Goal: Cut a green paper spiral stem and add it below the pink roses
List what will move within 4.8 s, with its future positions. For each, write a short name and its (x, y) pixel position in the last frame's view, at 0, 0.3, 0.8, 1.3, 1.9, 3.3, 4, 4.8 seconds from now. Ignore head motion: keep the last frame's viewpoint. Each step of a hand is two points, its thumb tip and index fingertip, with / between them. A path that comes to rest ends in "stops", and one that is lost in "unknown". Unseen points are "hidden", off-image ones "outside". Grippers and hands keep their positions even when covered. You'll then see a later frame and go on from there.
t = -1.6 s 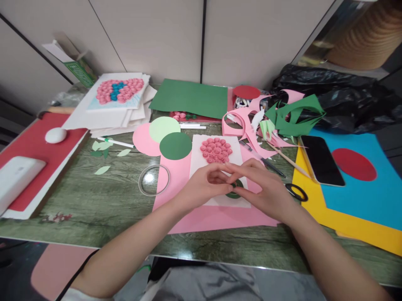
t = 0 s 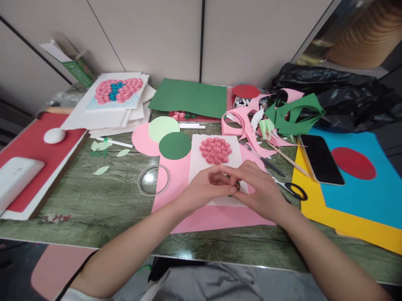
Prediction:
dark green paper spiral: (236, 187) (234, 186) (232, 188) (233, 183) hidden (228, 182) (230, 183) (233, 185)
left hand: (239, 190)/(235, 183) (238, 188)/(235, 177) (235, 187)/(234, 173) (237, 188)/(235, 175) (234, 186)/(233, 172) (231, 178)/(231, 171) (232, 179)/(232, 170) (234, 183)/(231, 172)
right hand: (230, 184)/(216, 168) (230, 186)/(218, 165) (234, 185)/(223, 162) (230, 184)/(221, 167) (234, 182)/(224, 162) (232, 180)/(224, 161) (233, 181)/(222, 161) (233, 184)/(225, 163)

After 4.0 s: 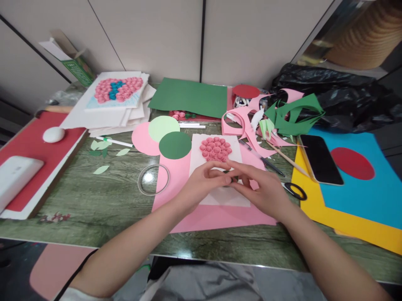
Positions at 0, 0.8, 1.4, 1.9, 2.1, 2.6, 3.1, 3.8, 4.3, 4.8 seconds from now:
dark green paper spiral: (230, 182) (234, 184) (234, 192) (232, 192) (232, 193) (235, 188) (232, 188) (227, 179) (228, 172) (229, 172)
left hand: (232, 178)/(232, 169) (234, 182)/(231, 172) (237, 189)/(235, 176) (237, 189)/(233, 177) (235, 189)/(234, 176) (237, 187)/(235, 175) (236, 184)/(233, 173) (229, 176)/(226, 166) (230, 178)/(225, 166) (232, 179)/(226, 167)
right hand: (233, 181)/(223, 161) (233, 183)/(226, 162) (232, 187)/(224, 165) (232, 187)/(222, 166) (236, 187)/(221, 168) (231, 184)/(222, 168) (232, 184)/(224, 165) (236, 177)/(234, 156) stops

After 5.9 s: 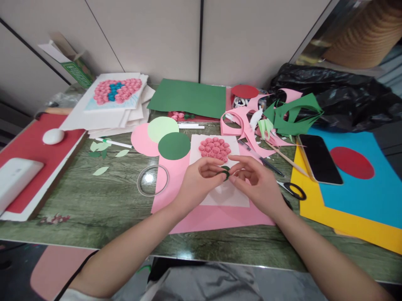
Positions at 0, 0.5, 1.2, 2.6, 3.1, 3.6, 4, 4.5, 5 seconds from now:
dark green paper spiral: (225, 172) (226, 175) (225, 173) (223, 174) (221, 173) (225, 171) (224, 173) (225, 175) (230, 180)
left hand: (227, 176)/(222, 165) (228, 176)/(222, 166) (230, 177)/(223, 168) (229, 179)/(226, 169) (228, 177)/(225, 168) (228, 176)/(224, 167) (230, 179)/(225, 170) (232, 181)/(227, 171) (232, 179)/(230, 172)
right hand: (232, 177)/(228, 158) (233, 175)/(232, 173) (236, 177)/(233, 170) (239, 177)/(234, 166) (235, 179)/(231, 164) (230, 176)/(232, 175) (230, 178)/(232, 176) (233, 180)/(234, 178) (235, 178)/(237, 177)

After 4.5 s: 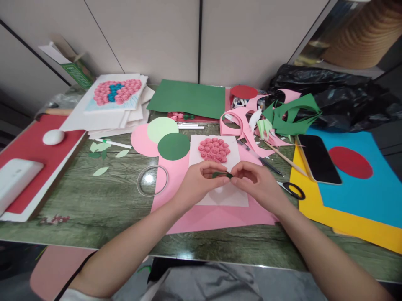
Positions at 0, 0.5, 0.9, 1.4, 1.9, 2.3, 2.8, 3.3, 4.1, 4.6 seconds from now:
dark green paper spiral: (224, 175) (229, 180) (228, 181) (227, 185) (226, 185) (228, 184) (230, 180) (231, 173) (231, 176) (232, 183)
left hand: (231, 181)/(226, 172) (231, 179)/(229, 173) (231, 178)/(230, 174) (231, 182)/(230, 181) (231, 181)/(229, 180) (233, 179)/(231, 178) (231, 175)/(229, 175) (231, 177)/(230, 172) (232, 180)/(230, 176) (230, 188)/(232, 183)
right hand: (232, 180)/(233, 178) (234, 178)/(236, 177) (232, 176)/(235, 176) (231, 182)/(235, 182) (231, 182)/(233, 182) (233, 178)/(237, 180) (233, 175)/(237, 177) (233, 175)/(236, 175) (233, 180)/(235, 178) (235, 186)/(235, 187)

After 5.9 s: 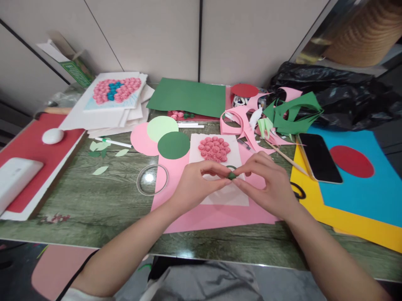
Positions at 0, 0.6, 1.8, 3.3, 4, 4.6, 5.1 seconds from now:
left hand: (231, 180)/(231, 174) (226, 182)/(231, 180) (231, 181)/(227, 170) (232, 181)/(227, 154) (218, 183)/(229, 165) (233, 182)/(230, 163) (218, 180)/(228, 165)
right hand: (236, 178)/(236, 177) (234, 181)/(233, 179) (243, 167)/(242, 169) (236, 178)/(234, 174) (232, 182)/(230, 180) (235, 178)/(236, 177) (231, 181)/(231, 178)

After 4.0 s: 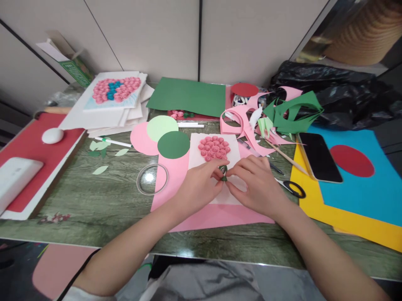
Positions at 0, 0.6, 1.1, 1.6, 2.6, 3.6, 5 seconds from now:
left hand: (218, 182)/(229, 165) (233, 181)/(230, 162) (218, 180)/(228, 164) (218, 178)/(232, 166) (220, 180)/(231, 163) stops

